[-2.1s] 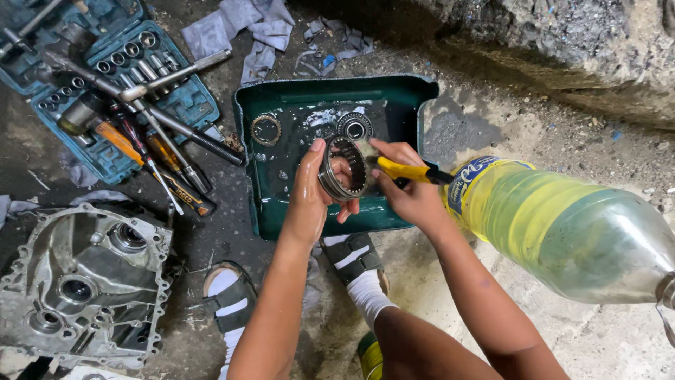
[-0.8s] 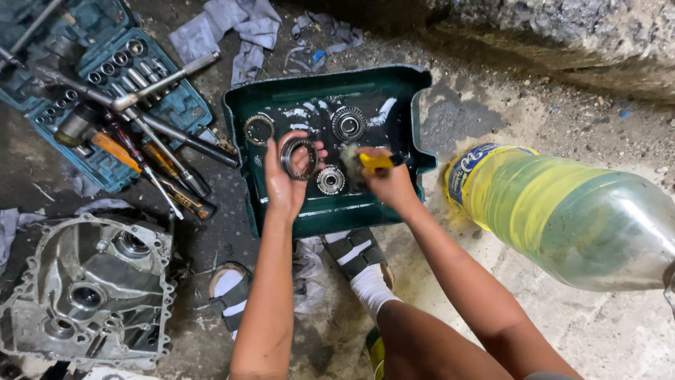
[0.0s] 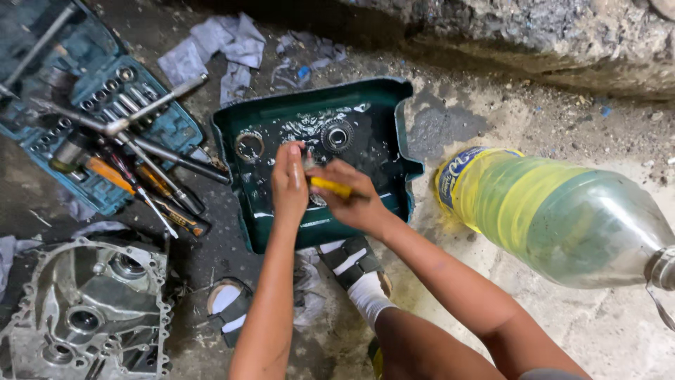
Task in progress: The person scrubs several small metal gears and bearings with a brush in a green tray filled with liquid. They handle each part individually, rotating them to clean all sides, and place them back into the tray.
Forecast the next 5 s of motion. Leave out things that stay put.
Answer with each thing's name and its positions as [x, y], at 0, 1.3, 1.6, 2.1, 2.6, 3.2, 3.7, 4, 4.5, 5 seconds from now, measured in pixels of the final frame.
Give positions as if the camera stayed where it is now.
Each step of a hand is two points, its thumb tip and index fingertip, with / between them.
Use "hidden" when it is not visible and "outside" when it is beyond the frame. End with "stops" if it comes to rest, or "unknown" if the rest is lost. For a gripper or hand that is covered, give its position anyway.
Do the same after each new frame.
yellow-handled brush: [329, 185] [332, 187] [365, 173] [332, 182] [323, 185] [333, 171] [369, 166] [359, 174] [325, 191] [339, 167]
large toothed steel ring: [304, 164] [296, 173] [284, 174] [303, 169] [292, 167] [304, 167] [287, 175] [291, 173] [299, 176] [300, 165]
left hand: [294, 151]/[305, 150] [289, 156]/[299, 153] [253, 161]/[286, 155] [294, 158]/[305, 157] [282, 156]/[292, 151] [289, 163]/[303, 151] [261, 165]/[292, 153] [269, 153]/[293, 151] [291, 157]/[311, 167] [288, 156]/[300, 143]
right hand: [319, 195]/[311, 173] [344, 203]/[324, 181] [368, 184]/[364, 159] [325, 191]/[313, 175] [318, 193]/[306, 175] [333, 165]/[324, 169] [371, 188]/[364, 151] [344, 184]/[342, 167] [329, 194]/[309, 182] [332, 170]/[320, 165]

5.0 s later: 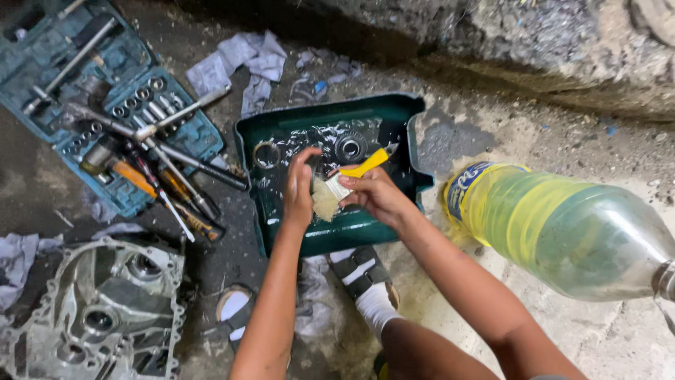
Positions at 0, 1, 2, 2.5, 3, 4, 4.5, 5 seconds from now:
yellow-handled brush: [352, 177] [374, 180] [335, 203] [350, 199] [335, 208] [351, 183] [365, 188] [397, 186]
large toothed steel ring: [315, 174] [284, 177] [290, 174] [294, 172] [309, 180] [305, 185] [311, 172] [301, 187]
left hand: [304, 166]/[316, 153] [256, 166]/[285, 157] [301, 162]/[304, 161] [281, 159]/[296, 149] [302, 172]/[307, 165] [304, 182]/[293, 179] [304, 173]/[291, 165] [306, 201]/[284, 188]
right hand: [345, 180]/[334, 176] [374, 199]/[373, 170] [332, 211]/[315, 186] [345, 207]/[336, 186] [341, 218]/[322, 190] [340, 189]/[337, 176] [356, 191]/[357, 177] [378, 190]/[379, 170]

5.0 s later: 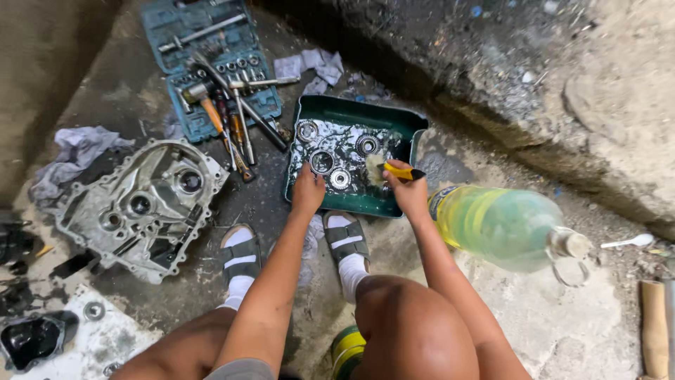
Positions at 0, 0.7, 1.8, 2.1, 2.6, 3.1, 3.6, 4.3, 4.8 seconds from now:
yellow-handled brush: [394, 170] [445, 76] [497, 107] [473, 116] [435, 105] [456, 148] [419, 152] [417, 150] [398, 153]
small silver gear with hub: [340, 179] [340, 179] [340, 179] [347, 173] [361, 161] [381, 138] [375, 132] [365, 124] [362, 121]
left hand: [323, 171]/[309, 159] [330, 171]/[321, 154] [338, 172]/[342, 159] [347, 189]/[356, 163] [372, 144]/[364, 157] [368, 111]/[387, 129] [374, 108]/[389, 118] [359, 102]/[381, 111] [361, 104]/[373, 109]
right hand: [381, 168]/[384, 156] [434, 85]/[438, 61] [477, 113]/[486, 90] [460, 127]/[465, 107] [425, 118]/[434, 95] [444, 152]/[448, 135] [407, 152]/[415, 136] [400, 144]/[408, 126] [385, 154]/[385, 137]

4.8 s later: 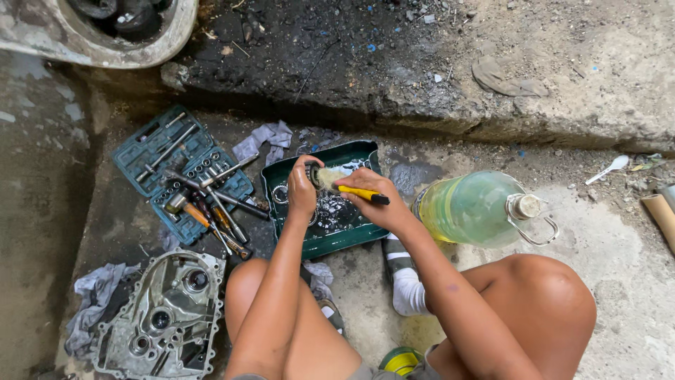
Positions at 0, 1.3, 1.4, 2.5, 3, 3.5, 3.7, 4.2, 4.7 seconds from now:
yellow-handled brush: [351, 190] [355, 214] [347, 216] [348, 185] [345, 190] [353, 183] [373, 163] [389, 160] [370, 165]
small silver gear with hub: [313, 175] [317, 167] [313, 170] [313, 168] [316, 165] [318, 165] [316, 164] [323, 170] [315, 201]
left hand: [307, 162]/[321, 161] [303, 155]/[325, 159] [302, 154]/[321, 158] [298, 145]/[320, 154] [300, 142]/[324, 150] [304, 141]/[325, 150] [303, 139]/[329, 150] [309, 156]/[330, 162] [296, 194]/[306, 191]
right hand: [341, 195]/[335, 182] [353, 221]/[350, 206] [342, 216]/[344, 205] [333, 190]/[331, 176] [333, 191]/[331, 177] [342, 188]/[342, 177] [356, 168]/[358, 154] [381, 155]/[378, 146] [355, 159]/[354, 155]

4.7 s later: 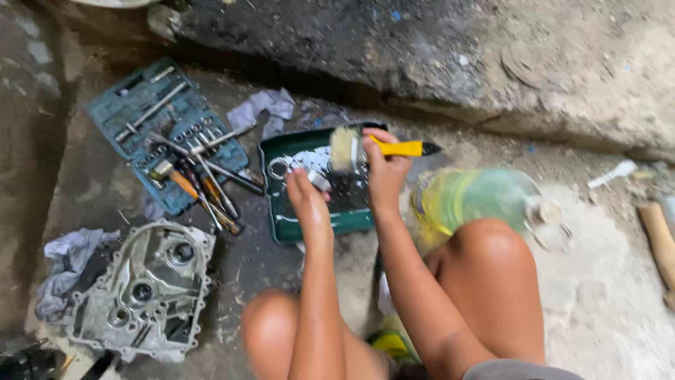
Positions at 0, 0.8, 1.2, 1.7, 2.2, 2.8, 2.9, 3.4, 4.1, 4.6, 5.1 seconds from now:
yellow-handled brush: [382, 149] [421, 231] [419, 209] [407, 231] [393, 217] [360, 201] [359, 203] [358, 204] [350, 205] [368, 197] [375, 197]
small silver gear with hub: [317, 182] [341, 192] [330, 193] [318, 195] [308, 196] [316, 195] [316, 201] [323, 199] [317, 202] hidden hidden
left hand: [297, 172]/[308, 169] [322, 158]/[332, 161] [366, 157]/[349, 155] [345, 159]/[335, 164] [307, 174]/[310, 189] [310, 176]/[322, 186] [310, 181]/[321, 193] [316, 186]/[323, 188] [311, 192]/[317, 189] [326, 195]/[330, 185] [334, 193]/[337, 185]
right hand: [366, 141]/[365, 135] [419, 223]/[417, 202] [417, 208]/[413, 189] [405, 229]/[403, 216] [389, 218]/[387, 205] [362, 218]/[350, 195] [360, 220]/[350, 197] [357, 199]/[355, 193] [345, 203]/[342, 197] [360, 196]/[355, 192] [365, 203]/[360, 194]

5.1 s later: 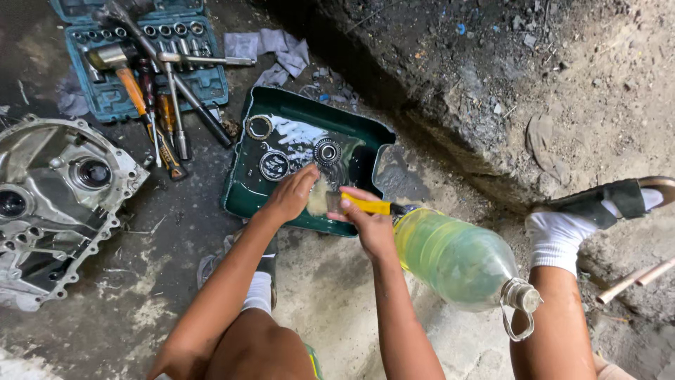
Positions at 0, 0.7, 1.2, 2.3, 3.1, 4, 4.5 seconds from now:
yellow-handled brush: [354, 204] [332, 198] [329, 190] [325, 189] [337, 186] [319, 189] [318, 190]
small silver gear with hub: hidden [286, 176] [298, 182] [297, 166] [287, 172] [297, 173] [297, 175]
left hand: [309, 179]/[316, 172] [274, 150]/[302, 166] [291, 160]/[303, 170] [293, 152]/[298, 166] [277, 149]/[292, 161] [285, 156]/[296, 158] [285, 156]/[298, 158]
right hand: [342, 205]/[339, 193] [327, 209]/[326, 190] [319, 194]/[319, 178] [311, 190]/[311, 175] [326, 187]/[327, 175] [306, 188]/[306, 173] [311, 195]/[310, 183]

